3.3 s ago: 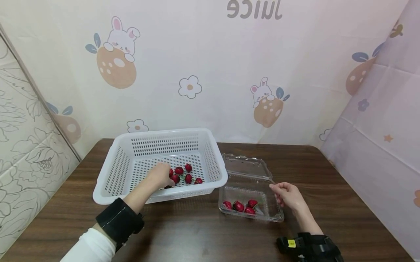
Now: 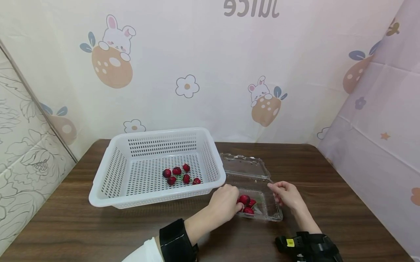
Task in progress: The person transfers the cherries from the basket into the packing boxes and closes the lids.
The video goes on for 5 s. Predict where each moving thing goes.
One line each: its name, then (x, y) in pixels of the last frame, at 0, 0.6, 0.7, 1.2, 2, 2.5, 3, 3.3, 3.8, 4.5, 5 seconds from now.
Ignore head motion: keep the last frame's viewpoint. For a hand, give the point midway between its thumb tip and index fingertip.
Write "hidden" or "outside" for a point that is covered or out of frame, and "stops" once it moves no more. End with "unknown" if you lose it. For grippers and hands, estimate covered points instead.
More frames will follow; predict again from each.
left hand: (244, 206) (245, 203) (245, 202) (246, 203) (250, 200) (244, 190) (226, 182) (211, 177) (195, 177) (184, 175) (181, 178)

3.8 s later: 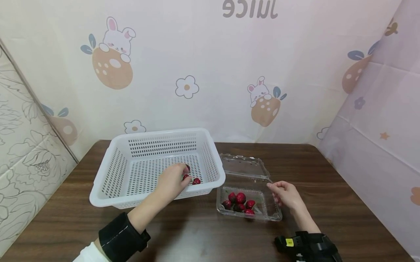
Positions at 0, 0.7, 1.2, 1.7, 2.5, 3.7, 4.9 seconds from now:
bunch of four red cherries: (187, 167) (187, 167) (187, 167) (175, 173) stops
left hand: (195, 177) (184, 175) (181, 178) (179, 182) (178, 188) (174, 182) (178, 180)

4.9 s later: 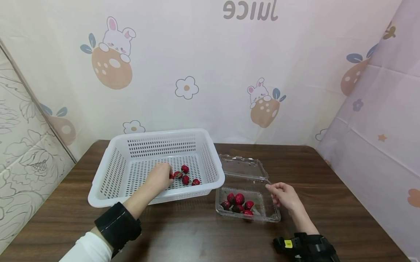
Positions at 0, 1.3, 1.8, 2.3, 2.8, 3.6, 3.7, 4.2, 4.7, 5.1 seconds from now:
bunch of four red cherries: (177, 174) (182, 173) (184, 173) (186, 171) (185, 172) (173, 184) (173, 183) (170, 184) (177, 181) (178, 180)
left hand: (177, 180) (185, 181) (188, 179) (190, 182) (189, 184) (185, 176) (184, 174) stops

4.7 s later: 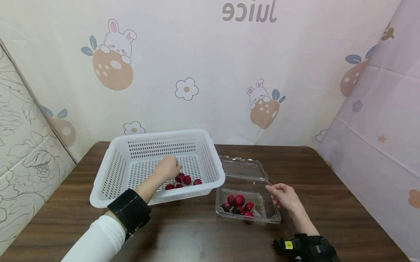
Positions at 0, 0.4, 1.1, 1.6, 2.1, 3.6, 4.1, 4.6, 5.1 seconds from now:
bunch of four red cherries: (177, 182) (178, 180) (176, 181) (177, 176) (181, 168) (231, 178) (247, 188) (251, 191) (251, 189)
left hand: (184, 170) (183, 172) (181, 177) (181, 172) (186, 164) (236, 175) (251, 187) stops

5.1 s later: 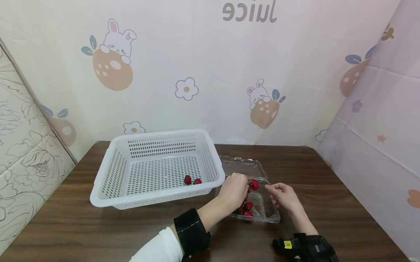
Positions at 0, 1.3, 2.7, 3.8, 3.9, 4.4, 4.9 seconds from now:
bunch of four red cherries: (251, 189) (255, 200) (249, 197) stops
left hand: (254, 188) (259, 199) (230, 186) (205, 171) (204, 171) (200, 180) (198, 182)

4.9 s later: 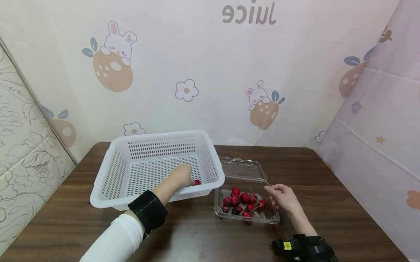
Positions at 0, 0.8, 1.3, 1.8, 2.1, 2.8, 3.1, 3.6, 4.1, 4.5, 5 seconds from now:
pair of red cherries: (196, 183) (195, 183) (195, 182) (196, 182) (196, 180) (196, 167) (200, 162) (215, 166) (233, 180) (243, 193) (243, 199)
left hand: (198, 182) (196, 184) (195, 182) (194, 181) (195, 177) (197, 170) (201, 166) (219, 168) (236, 182) (244, 195) (245, 206)

